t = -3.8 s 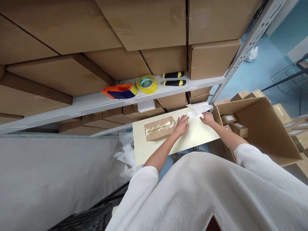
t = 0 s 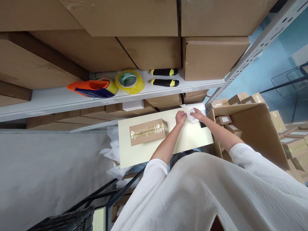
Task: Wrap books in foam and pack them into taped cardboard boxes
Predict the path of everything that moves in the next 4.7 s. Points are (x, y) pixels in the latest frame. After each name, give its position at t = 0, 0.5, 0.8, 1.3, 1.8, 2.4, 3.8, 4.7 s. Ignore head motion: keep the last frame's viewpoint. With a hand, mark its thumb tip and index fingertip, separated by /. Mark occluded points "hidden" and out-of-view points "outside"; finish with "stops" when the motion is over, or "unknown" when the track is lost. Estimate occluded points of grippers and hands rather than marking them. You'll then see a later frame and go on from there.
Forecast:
white adhesive label: (188, 114) (188, 114) (187, 115) (182, 113) (179, 113) (173, 113) (149, 125) (152, 129)
right hand: (189, 114)/(192, 112) (189, 115)/(191, 112) (190, 114)/(192, 112) (198, 111)/(197, 109) (200, 111)/(198, 107) (197, 111)/(197, 105) (159, 124)/(160, 119) (163, 128)/(161, 122)

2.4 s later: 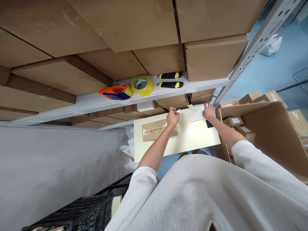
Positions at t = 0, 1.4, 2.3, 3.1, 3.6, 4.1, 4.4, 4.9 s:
white adhesive label: (180, 112) (158, 123) (161, 128) (161, 128) (161, 128) (162, 128) (163, 127) (166, 125)
left hand: (177, 114)/(176, 110) (151, 125)/(148, 122) (153, 130)/(153, 126) (161, 136)/(161, 126) (164, 139)/(159, 126) (159, 135)/(156, 126) (157, 135)/(154, 127) (157, 133)/(155, 125)
right hand: (204, 111)/(204, 105) (167, 123)/(168, 118) (171, 126)/(169, 121) (161, 134)/(163, 125) (161, 137)/(165, 125) (168, 129)/(173, 121) (171, 130)/(174, 121) (173, 128)/(178, 121)

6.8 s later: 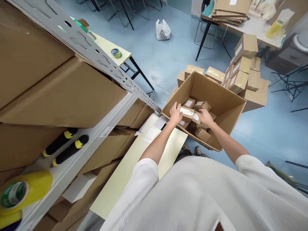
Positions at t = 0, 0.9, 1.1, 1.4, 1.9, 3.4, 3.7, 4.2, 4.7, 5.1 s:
left hand: (181, 112)/(181, 104) (176, 139)/(171, 132) (167, 151)/(161, 144) (150, 179)/(142, 172) (128, 227)/(117, 224) outside outside outside outside outside
right hand: (199, 114)/(198, 111) (185, 130)/(183, 126) (175, 139)/(172, 135) (155, 163)/(152, 158) (126, 211)/(124, 204) outside outside outside outside outside

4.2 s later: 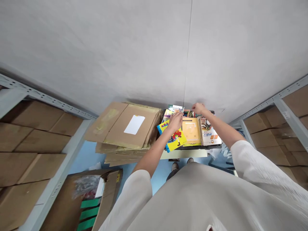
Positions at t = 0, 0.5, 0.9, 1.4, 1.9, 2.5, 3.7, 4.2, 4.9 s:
small pink book: (189, 114) (190, 114) (191, 100) (190, 102) (205, 116) (259, 155) (270, 188) (276, 185) (276, 187)
left hand: (181, 118)/(185, 114) (181, 116)/(184, 114) (185, 113)/(186, 112) (187, 105)/(186, 109) (200, 116)/(198, 118) (248, 151)/(250, 144) (258, 178)/(262, 177) (278, 188)/(273, 186) (273, 180)/(271, 179)
right hand: (193, 110)/(192, 112) (189, 112)/(189, 112) (196, 97)/(197, 98) (195, 108)/(200, 105) (212, 118)/(215, 117) (261, 161)/(264, 163) (270, 196)/(271, 198) (273, 190)/(272, 189) (279, 193)/(278, 194)

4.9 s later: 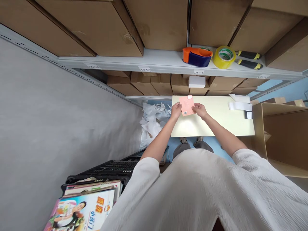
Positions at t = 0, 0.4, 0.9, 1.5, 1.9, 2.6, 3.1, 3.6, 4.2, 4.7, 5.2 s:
small pink book: (187, 105) (185, 102) (184, 106) (182, 108) (180, 104) stops
black and yellow utility knife: (249, 64) (249, 64) (249, 64) (249, 64) (249, 64) (249, 64) (242, 65) (245, 67) (225, 110) stops
left hand: (182, 104)/(182, 104) (187, 102)/(188, 102) (181, 106)/(181, 106) (181, 122)/(183, 116) (178, 119)/(178, 111) (194, 110)/(196, 104) (207, 110)/(208, 106) (207, 113)/(208, 109) (203, 121)/(203, 117) (202, 123)/(202, 120) (202, 119)/(202, 115)
right hand: (191, 108)/(192, 107) (188, 108)/(186, 105) (189, 112)/(191, 111) (188, 116)/(186, 114) (185, 117)/(182, 113) (216, 101)/(214, 95) (243, 69)/(241, 66) (243, 73)/(243, 69) (224, 115)/(224, 113) (220, 115)/(221, 114) (223, 113)/(222, 112)

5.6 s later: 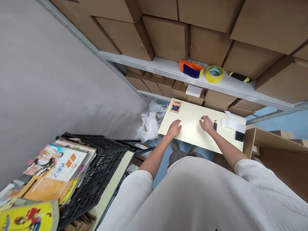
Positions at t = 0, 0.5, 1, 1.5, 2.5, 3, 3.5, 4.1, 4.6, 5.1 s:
white foam sheet: hidden (150, 126) (150, 126) (150, 126) (150, 127) (144, 119) (146, 117) (157, 122) (179, 128) (183, 130)
left hand: (180, 126)/(182, 121) (160, 131)/(161, 126) (148, 131)/(148, 125) (147, 129)/(146, 125) (153, 126)/(152, 124) (148, 123)/(148, 120) (138, 115)/(137, 111) (148, 111)/(151, 109) (168, 116)/(171, 116) (177, 122)/(181, 120)
right hand: (201, 120)/(200, 120) (175, 122)/(174, 122) (158, 121)/(157, 121) (153, 117)/(152, 118) (156, 118)/(152, 118) (148, 110)/(145, 110) (144, 108)/(141, 106) (158, 111)/(157, 105) (185, 124)/(184, 120) (201, 126)/(198, 121)

